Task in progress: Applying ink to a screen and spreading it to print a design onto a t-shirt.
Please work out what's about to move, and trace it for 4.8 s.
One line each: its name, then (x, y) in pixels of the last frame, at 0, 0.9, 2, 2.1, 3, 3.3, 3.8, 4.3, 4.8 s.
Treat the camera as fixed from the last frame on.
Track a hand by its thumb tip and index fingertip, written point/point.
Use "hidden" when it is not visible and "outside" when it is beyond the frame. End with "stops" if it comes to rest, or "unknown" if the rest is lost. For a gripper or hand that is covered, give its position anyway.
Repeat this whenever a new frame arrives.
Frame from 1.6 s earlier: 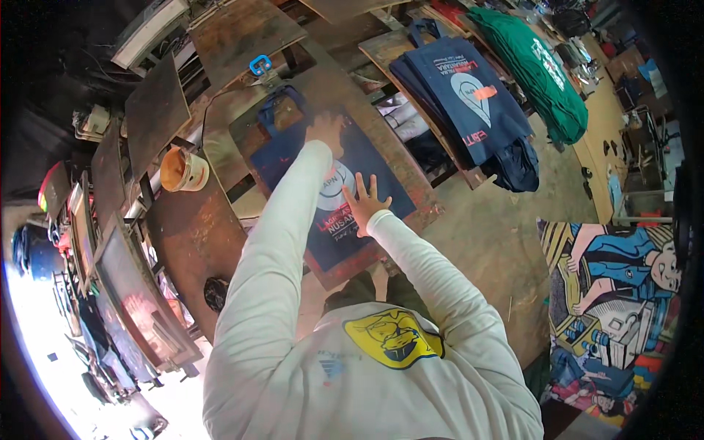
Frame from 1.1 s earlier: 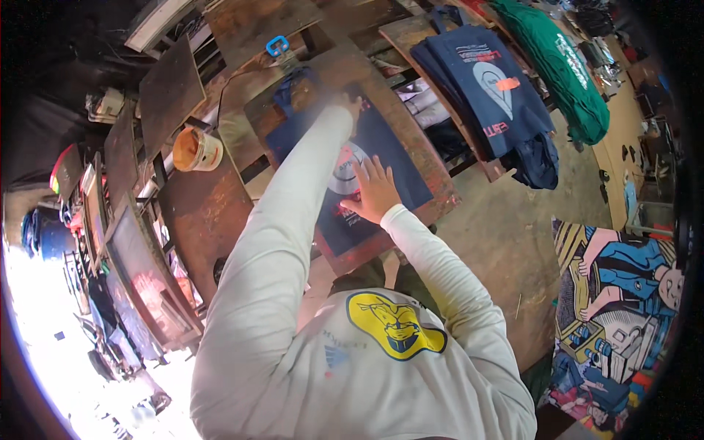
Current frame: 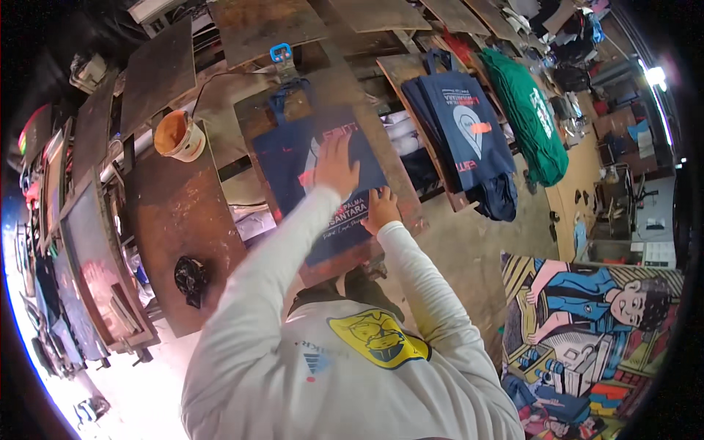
right hand: (363, 220)/(373, 190) (353, 169)/(350, 154) (347, 153)/(328, 118) (348, 151)/(329, 113) (300, 197)/(268, 152) (317, 194)/(301, 144) (358, 214)/(352, 162) (354, 223)/(354, 177) (364, 220)/(367, 194)

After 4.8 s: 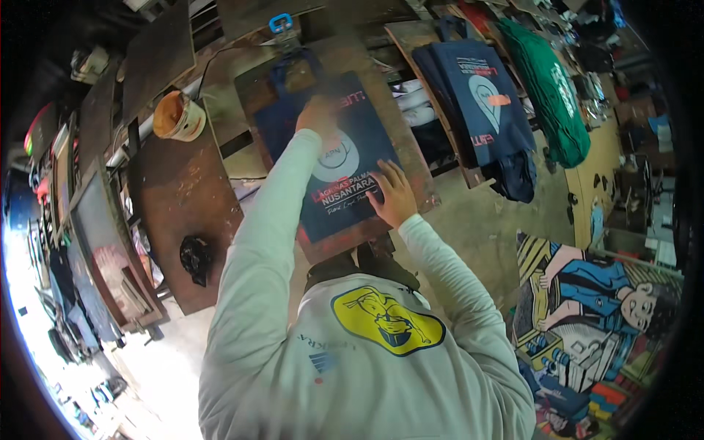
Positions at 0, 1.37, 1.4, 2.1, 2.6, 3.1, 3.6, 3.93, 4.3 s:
left hand: (329, 115)/(324, 106) (339, 278)/(333, 274) (339, 282)/(333, 278) (363, 286)/(380, 262) (307, 374)/(300, 354) outside/(256, 422) (227, 420)/(202, 419) (168, 408)/(152, 404) (133, 361)/(120, 360)
right hand: (369, 196)/(372, 169) (402, 197)/(387, 184) (404, 196)/(388, 183) (374, 264)/(368, 265) (306, 353)/(296, 345) (269, 435)/(244, 428) (191, 421)/(204, 426) (157, 402)/(157, 404) (123, 371)/(126, 369)

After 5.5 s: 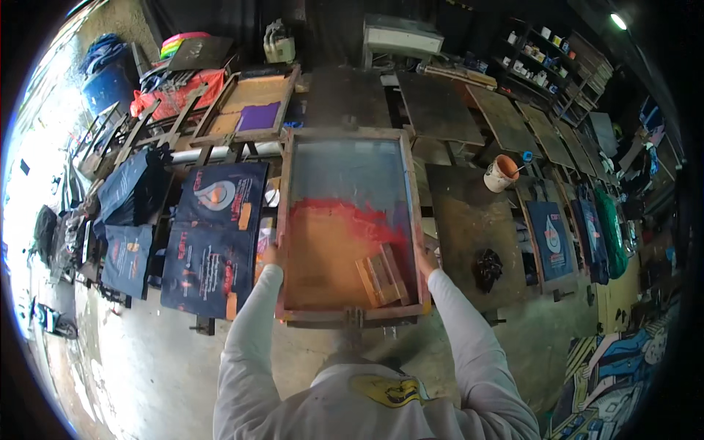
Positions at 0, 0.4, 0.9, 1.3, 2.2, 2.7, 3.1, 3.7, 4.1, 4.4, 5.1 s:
wooden screen-printing frame with squeegee: (349, 222) (373, 212) (549, 269) (592, 328) (602, 253) (575, 224) (575, 224) (578, 218) (569, 220) (565, 219) (545, 227)
left hand: (279, 235)/(277, 249) (291, 217)/(291, 230) (489, 250)/(482, 249) (561, 298)/(547, 309) (570, 243)/(562, 247) (557, 248)/(548, 247) (569, 258)/(558, 257) (563, 232)/(549, 235) (552, 231)/(537, 237) (547, 231)/(532, 240) (527, 240)/(510, 250)
right hand: (412, 241)/(419, 244) (448, 250)/(444, 258) (557, 331)/(554, 324) (590, 375)/(586, 371) (613, 292)/(609, 300) (596, 237)/(588, 232) (586, 221)/(578, 219) (595, 225)/(587, 226) (587, 230)/(580, 232) (583, 228)/(575, 231) (565, 235)/(560, 241)

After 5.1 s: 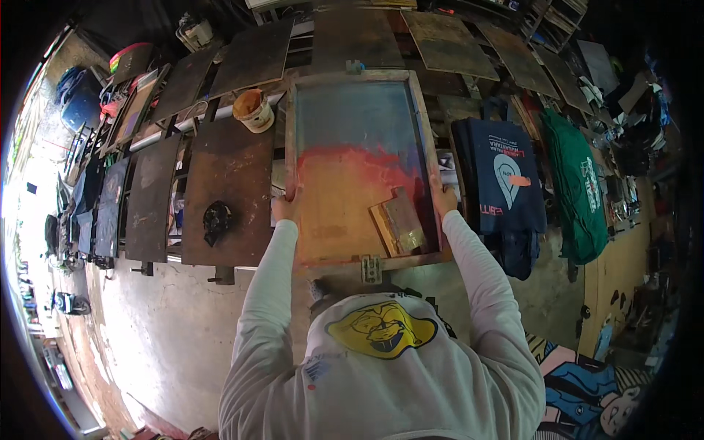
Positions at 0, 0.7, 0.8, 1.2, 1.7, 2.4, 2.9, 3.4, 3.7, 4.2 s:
white tub of orange ink: (253, 111) (253, 111) (253, 111) (253, 111) (253, 111) (253, 111) (245, 109) (276, 139) (303, 198) (357, 266)
ink-coated spatula: hidden hidden hidden hidden hidden hidden (264, 102) (308, 156) (326, 226) (384, 266)
left hand: (303, 187)/(290, 200) (307, 191)/(292, 200) (307, 192)/(292, 201) (303, 194)/(293, 205) (297, 193)/(293, 207) (291, 176)/(281, 171) (269, 118)/(239, 114) (285, 164)/(263, 126) (301, 222)/(295, 168) (341, 277)/(335, 222)
right hand: (432, 177)/(440, 187) (434, 178)/(439, 194) (433, 180)/(439, 194) (433, 179)/(437, 195) (434, 180)/(437, 194) (438, 209)/(442, 203) (400, 258)/(401, 253) (356, 228)/(365, 215) (335, 237)/(351, 223) (397, 274)/(401, 266)

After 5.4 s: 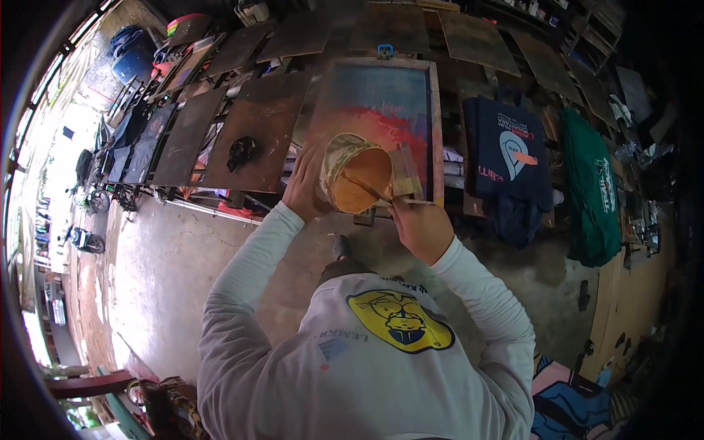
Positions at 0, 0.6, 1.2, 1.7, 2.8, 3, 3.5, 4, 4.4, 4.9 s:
white tub of orange ink: (355, 174) (341, 176) (302, 133) (295, 106) (296, 77) (298, 79) (302, 82) (310, 95) (301, 96) (298, 100)
ink-coated spatula: (372, 190) (361, 213) (329, 155) (312, 122) (318, 95) (322, 94) (329, 98) (331, 112) (325, 99) (325, 100)
left hand: (342, 196)/(326, 142) (334, 200)/(315, 150) (310, 161)/(285, 124) (303, 136)/(284, 105) (305, 99)/(290, 74) (304, 101)/(292, 75) (308, 106)/(296, 78) (316, 120)/(302, 91) (309, 120)/(295, 92) (308, 122)/(294, 94)
right hand: (394, 213)/(397, 205) (361, 220)/(358, 223) (348, 171)/(337, 176) (324, 134)/(315, 141) (330, 101)/(322, 108) (332, 100)/(323, 107) (340, 101)/(332, 109) (342, 119)/(336, 127) (335, 106)/(329, 115) (337, 108)/(330, 117)

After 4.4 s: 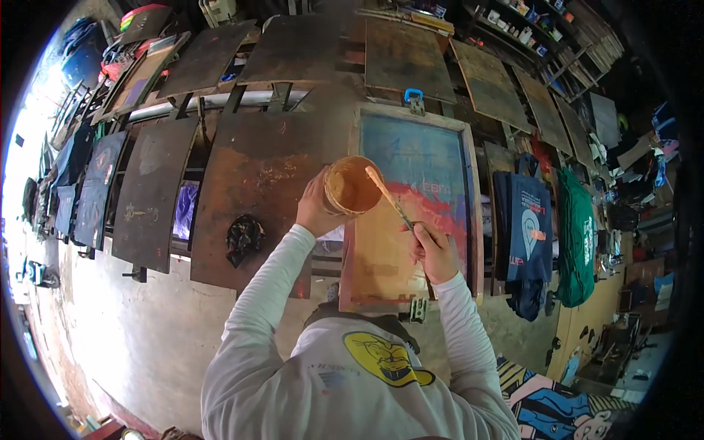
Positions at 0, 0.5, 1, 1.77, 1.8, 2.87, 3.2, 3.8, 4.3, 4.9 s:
white tub of orange ink: (352, 187) (351, 194) (355, 193) (353, 192) (353, 190) (366, 193) (355, 188) (353, 181) (349, 172) (313, 111)
ink-coated spatula: (396, 206) (397, 207) (391, 222) (397, 213) (397, 212) (410, 218) (389, 216) (385, 213) (389, 205) (433, 237)
left hand: (355, 215)/(330, 167) (356, 220)/(331, 172) (358, 220)/(333, 175) (356, 219)/(329, 173) (357, 219)/(330, 172) (365, 220)/(340, 172) (362, 216)/(332, 173) (358, 208)/(327, 165) (354, 196)/(326, 159) (326, 127)/(296, 110)
right hand: (417, 226)/(401, 230) (419, 227)/(402, 231) (412, 236)/(397, 241) (419, 230)/(402, 234) (420, 230)/(402, 234) (422, 241)/(417, 248) (404, 236)/(403, 250) (392, 223)/(396, 241) (394, 225)/(397, 240) (429, 268)/(425, 277)

